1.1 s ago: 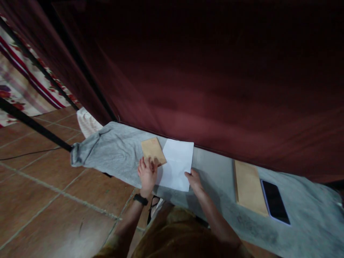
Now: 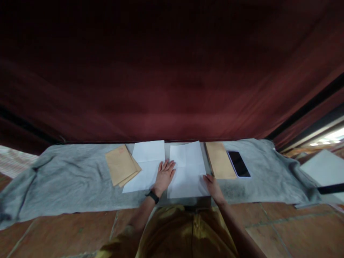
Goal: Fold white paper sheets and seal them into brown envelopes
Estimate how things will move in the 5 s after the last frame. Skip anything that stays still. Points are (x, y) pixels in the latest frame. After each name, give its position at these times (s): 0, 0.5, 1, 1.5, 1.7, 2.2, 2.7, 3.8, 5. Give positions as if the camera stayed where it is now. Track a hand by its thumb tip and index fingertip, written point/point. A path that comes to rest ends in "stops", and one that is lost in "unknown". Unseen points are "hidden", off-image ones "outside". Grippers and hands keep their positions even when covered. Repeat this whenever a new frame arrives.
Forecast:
stack of creased white paper: (146, 166) (138, 168) stops
left hand: (174, 170)/(175, 164) (161, 172)/(164, 165) (191, 185)/(190, 173) (181, 189)/(178, 175) (181, 190)/(177, 176) (181, 190)/(178, 176) (180, 168)/(182, 159) (179, 161)/(177, 153) (185, 185)/(183, 173)
right hand: (202, 175)/(202, 181) (203, 178)/(204, 185) (195, 179)/(195, 170) (191, 183)/(193, 172) (193, 183)/(197, 171) (184, 178)/(183, 168) (182, 166)/(181, 158) (188, 156)/(191, 149) (185, 162)/(186, 154)

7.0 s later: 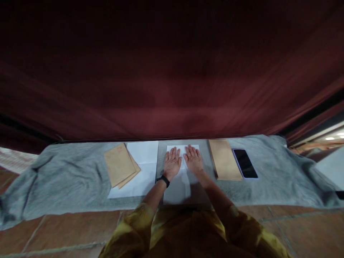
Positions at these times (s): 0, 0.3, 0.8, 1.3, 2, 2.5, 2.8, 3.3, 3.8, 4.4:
left hand: (180, 158)/(179, 150) (177, 156)/(172, 148) (178, 160)/(175, 152) (178, 204)/(178, 186) (180, 205)/(184, 192) (170, 199)/(177, 194) (169, 203)/(175, 200) (169, 181)/(166, 171) (168, 177)/(166, 165) (184, 174)/(185, 161)
right hand: (185, 156)/(186, 148) (191, 154)/(195, 146) (181, 185)/(182, 173) (195, 187)/(195, 175) (188, 198)/(185, 186) (212, 198)/(202, 187) (214, 196)/(206, 181) (204, 181)/(202, 179) (202, 174)/(202, 165) (182, 167)/(179, 160)

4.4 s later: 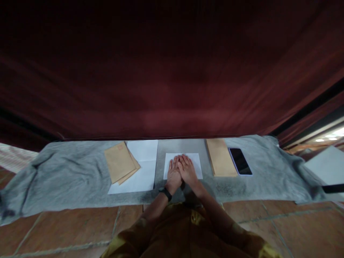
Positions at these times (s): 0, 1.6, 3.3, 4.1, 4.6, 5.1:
left hand: (182, 171)/(183, 159) (176, 164)/(172, 155) (170, 166)/(164, 154) (185, 168)/(184, 159) (179, 165)/(180, 156) (180, 160)/(178, 152)
right hand: (180, 164)/(178, 157) (184, 165)/(186, 156) (198, 166)/(201, 160) (199, 170)/(198, 164) (183, 161)/(182, 155) (186, 160)/(186, 153)

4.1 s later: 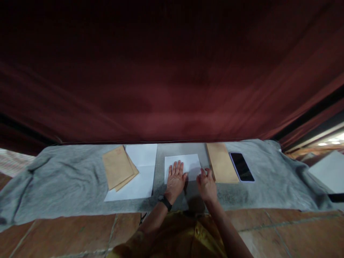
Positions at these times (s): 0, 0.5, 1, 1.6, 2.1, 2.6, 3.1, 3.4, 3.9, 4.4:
left hand: (185, 174)/(184, 164) (178, 171)/(180, 161) (179, 165)/(178, 157) (178, 171)/(172, 160) (178, 170)/(172, 160) (180, 173)/(175, 163) (179, 177)/(174, 165) (179, 176)/(174, 165) (185, 183)/(182, 171) (189, 184)/(188, 172)
right hand: (199, 176)/(199, 169) (183, 167)/(182, 160) (186, 166)/(186, 158) (192, 168)/(195, 159) (191, 176)/(193, 166) (192, 176)/(194, 166) (186, 167)/(186, 159) (193, 175)/(194, 165) (195, 186)/(196, 174) (198, 193)/(199, 179)

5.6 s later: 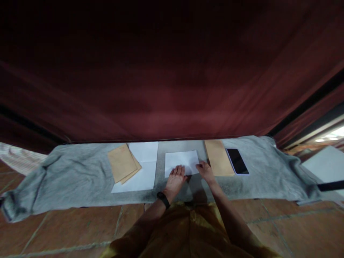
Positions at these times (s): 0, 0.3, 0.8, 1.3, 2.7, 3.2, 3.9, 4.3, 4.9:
white paper sheet: (182, 163) (185, 152) (177, 165) (179, 167) stops
left hand: (185, 177)/(185, 167) (182, 166)/(179, 155) (182, 169)/(187, 174) (183, 178)/(180, 168) (181, 171)/(177, 161) (179, 174)/(178, 164) (173, 170)/(170, 162) (173, 160)/(174, 157) (170, 163)/(168, 164)

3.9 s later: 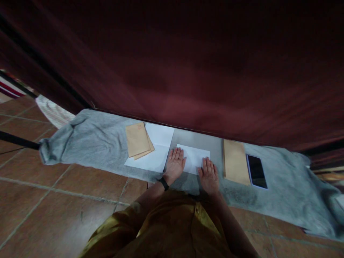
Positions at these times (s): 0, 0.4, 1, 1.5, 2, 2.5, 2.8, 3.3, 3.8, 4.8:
white paper sheet: (192, 160) (190, 160) (192, 160) (198, 153) (191, 162) stops
left hand: (184, 159)/(183, 151) (186, 150)/(188, 147) (184, 153)/(181, 153) (184, 158)/(182, 155) (176, 161)/(176, 148) (189, 162)/(191, 154) (187, 161)/(189, 152) (187, 161)/(181, 150) (194, 176)/(196, 166) (187, 162)/(186, 152)
right hand: (200, 169)/(204, 159) (201, 169)/(203, 160) (198, 181)/(192, 167) (205, 163)/(204, 162) (209, 174)/(213, 166) (192, 160)/(190, 153) (191, 160)/(192, 152) (200, 161)/(204, 153) (196, 159)/(197, 151) (204, 170)/(207, 160)

